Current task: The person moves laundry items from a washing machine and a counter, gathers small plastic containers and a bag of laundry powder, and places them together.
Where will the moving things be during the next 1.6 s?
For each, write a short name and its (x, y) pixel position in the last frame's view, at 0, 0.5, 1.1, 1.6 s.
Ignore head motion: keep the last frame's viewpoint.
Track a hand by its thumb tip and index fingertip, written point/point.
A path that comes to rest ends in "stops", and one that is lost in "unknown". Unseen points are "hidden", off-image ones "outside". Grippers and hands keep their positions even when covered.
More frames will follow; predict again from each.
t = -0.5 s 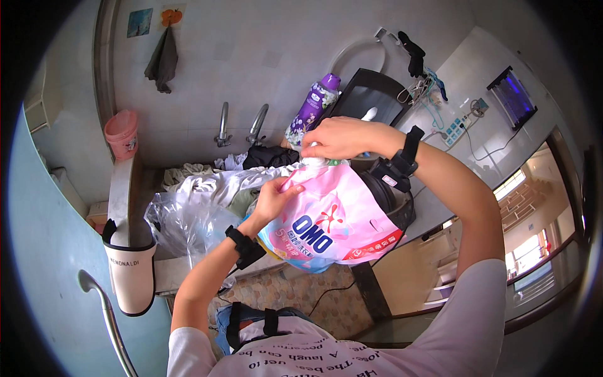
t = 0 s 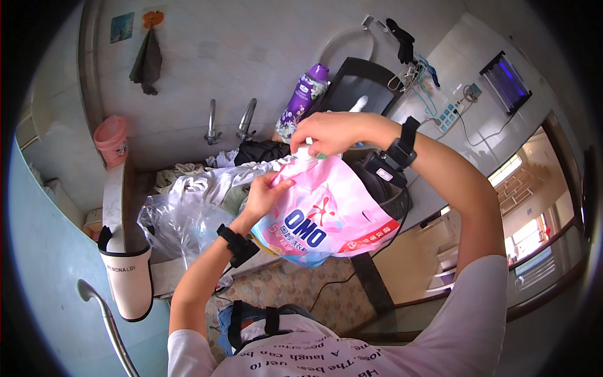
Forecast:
white screw cap: (305, 150) (303, 152) (292, 145) (292, 149)
left hand: (291, 182)/(289, 182) (290, 182)/(286, 184) (283, 178)/(278, 178) (285, 215)/(275, 200)
right hand: (298, 150)/(296, 151) (304, 158)/(309, 148) (359, 216)/(370, 199) (348, 202)/(341, 200)

